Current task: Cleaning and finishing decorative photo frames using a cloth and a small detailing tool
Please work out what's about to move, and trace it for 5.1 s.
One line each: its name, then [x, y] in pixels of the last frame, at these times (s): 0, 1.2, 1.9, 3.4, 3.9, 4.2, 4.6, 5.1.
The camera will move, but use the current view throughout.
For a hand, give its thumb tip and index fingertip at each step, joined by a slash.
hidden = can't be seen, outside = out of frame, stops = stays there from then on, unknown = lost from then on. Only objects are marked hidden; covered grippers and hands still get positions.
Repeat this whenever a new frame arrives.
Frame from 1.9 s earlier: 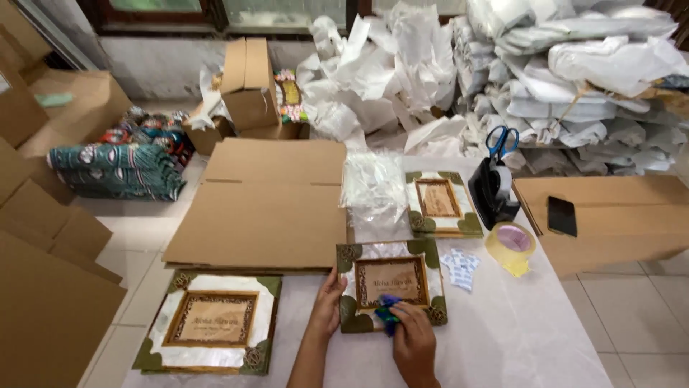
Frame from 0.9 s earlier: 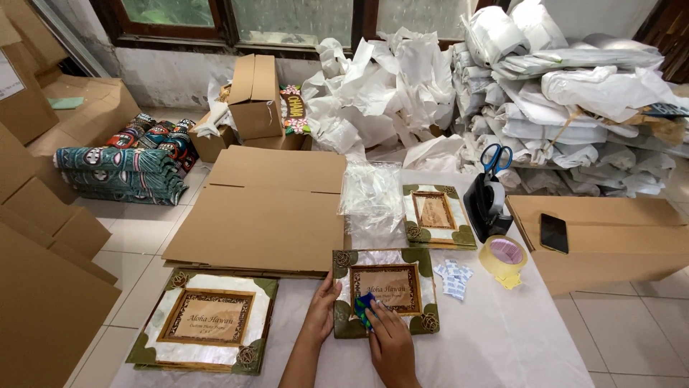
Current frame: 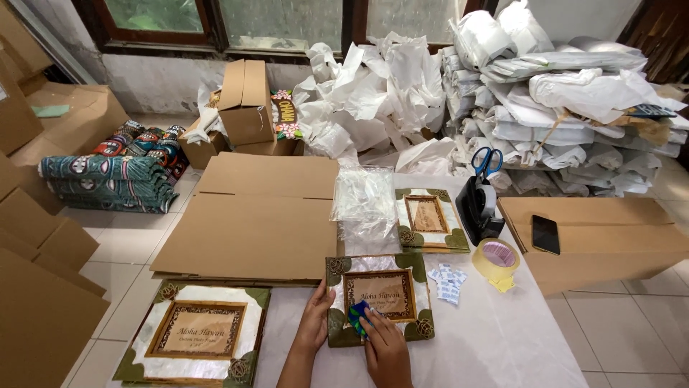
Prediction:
blue and green cloth: [358, 316] [376, 305] [350, 313] [374, 314] [397, 305] [376, 307] [395, 295] [371, 301]
right hand: [367, 337]/[360, 317] [368, 330]/[369, 307] [347, 342]/[342, 318] [373, 338]/[369, 314] [385, 327]/[397, 304] [371, 333]/[374, 308] [391, 318]/[395, 295] [360, 327]/[362, 302]

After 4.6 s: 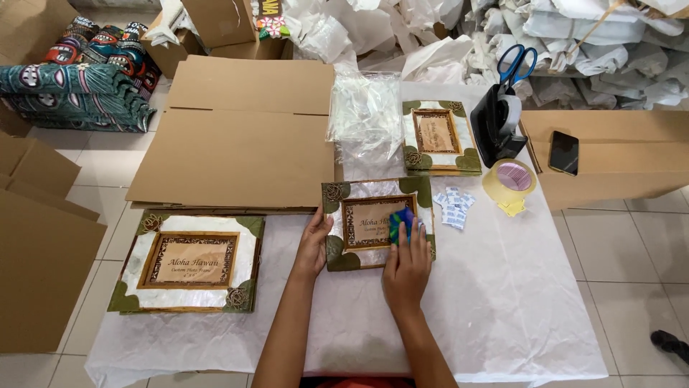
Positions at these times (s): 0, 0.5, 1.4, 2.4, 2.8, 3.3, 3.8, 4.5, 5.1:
blue and green cloth: [401, 223] [373, 229] [383, 242] [345, 248] [347, 252] [360, 247] stops
right hand: [395, 246]/[400, 223] [362, 255]/[364, 231] [383, 253]/[389, 229] [357, 268]/[341, 250] [359, 271]/[337, 253] [370, 271]/[352, 248] stops

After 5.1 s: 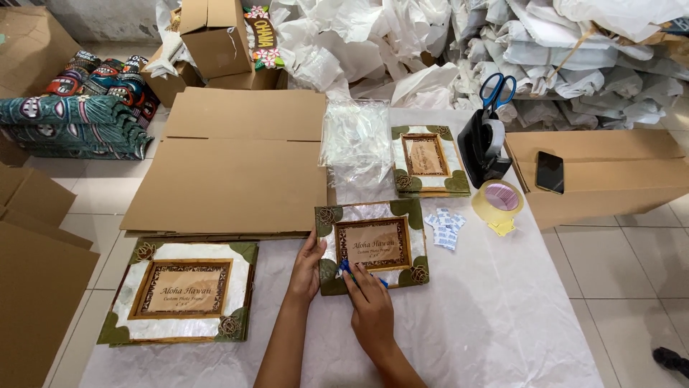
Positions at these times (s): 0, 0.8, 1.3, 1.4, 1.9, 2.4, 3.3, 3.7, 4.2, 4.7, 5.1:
blue and green cloth: [353, 271] [352, 270] [352, 271] [353, 271] [352, 270] [379, 265] [357, 271] [388, 269] [400, 266] [381, 271] [389, 265]
right hand: [364, 296]/[343, 271] [364, 296]/[343, 271] [362, 295]/[340, 272] [362, 297]/[341, 272] [364, 295]/[341, 273] [369, 285]/[372, 257] [344, 292]/[344, 264] [367, 281]/[391, 252] [384, 275]/[405, 252] [369, 284]/[377, 257] [376, 281]/[387, 255]

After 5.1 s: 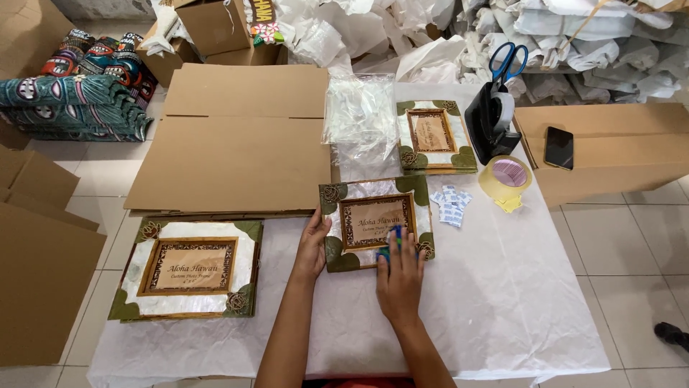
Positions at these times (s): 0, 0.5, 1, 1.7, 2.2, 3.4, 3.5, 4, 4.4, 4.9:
blue and green cloth: [394, 241] [373, 249] [375, 248] [396, 240] [375, 252] [342, 223] [343, 224] [342, 217] [346, 232] [327, 198]
right hand: [381, 257]/[393, 232] [360, 267]/[364, 240] [370, 263]/[374, 237] [392, 257]/[393, 235] [366, 268]/[352, 250] [333, 243]/[331, 218] [338, 243]/[335, 220] [325, 235]/[324, 210] [341, 255]/[328, 232] [324, 216]/[318, 193]

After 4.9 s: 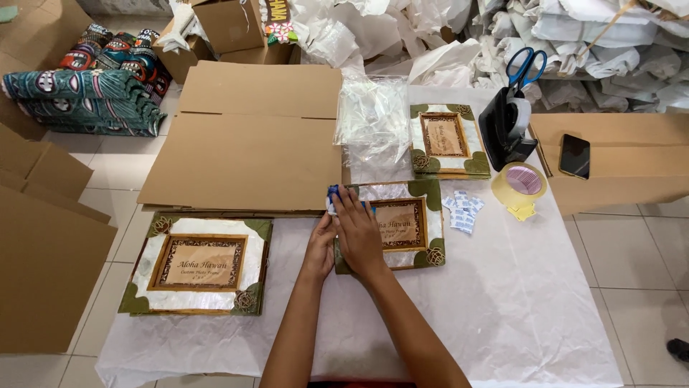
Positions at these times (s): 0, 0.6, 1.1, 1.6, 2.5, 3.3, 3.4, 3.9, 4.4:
blue and green cloth: [339, 199] [357, 230] [362, 194] [399, 195] [431, 187] [442, 223] [439, 225] [445, 231] [447, 230]
right hand: [335, 218]/[331, 194] [360, 253]/[345, 232] [352, 215]/[354, 188] [391, 208]/[403, 185] [418, 201]/[437, 181] [441, 230]/[453, 220] [441, 228]/[449, 220] [448, 226]/[455, 224] [451, 226]/[456, 224]

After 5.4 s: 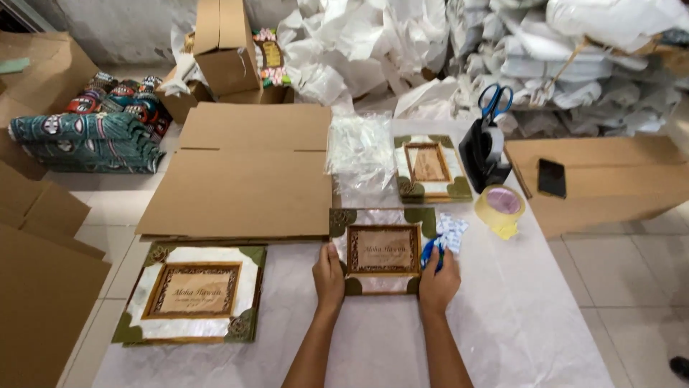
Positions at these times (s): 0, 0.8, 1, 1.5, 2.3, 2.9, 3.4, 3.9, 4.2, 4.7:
blue and green cloth: [434, 249] [375, 242] [359, 248] [418, 229] [393, 226] [371, 228] [354, 226] [347, 236] [338, 249] [334, 249]
left hand: [331, 247]/[339, 260] [328, 249]/[340, 258] [328, 249]/[339, 258] [328, 249]/[339, 255] [327, 249]/[340, 257] [327, 248]/[340, 256] [328, 247]/[340, 255] [314, 250]/[338, 244] [313, 252]/[337, 246] [310, 256]/[338, 255]
right hand: [437, 251]/[442, 248] [369, 258]/[370, 247] [368, 264]/[363, 252] [420, 240]/[418, 222] [399, 239]/[395, 218] [378, 236]/[372, 222] [358, 241]/[347, 221] [346, 250]/[338, 235] [340, 261]/[329, 254] [336, 262]/[326, 252]

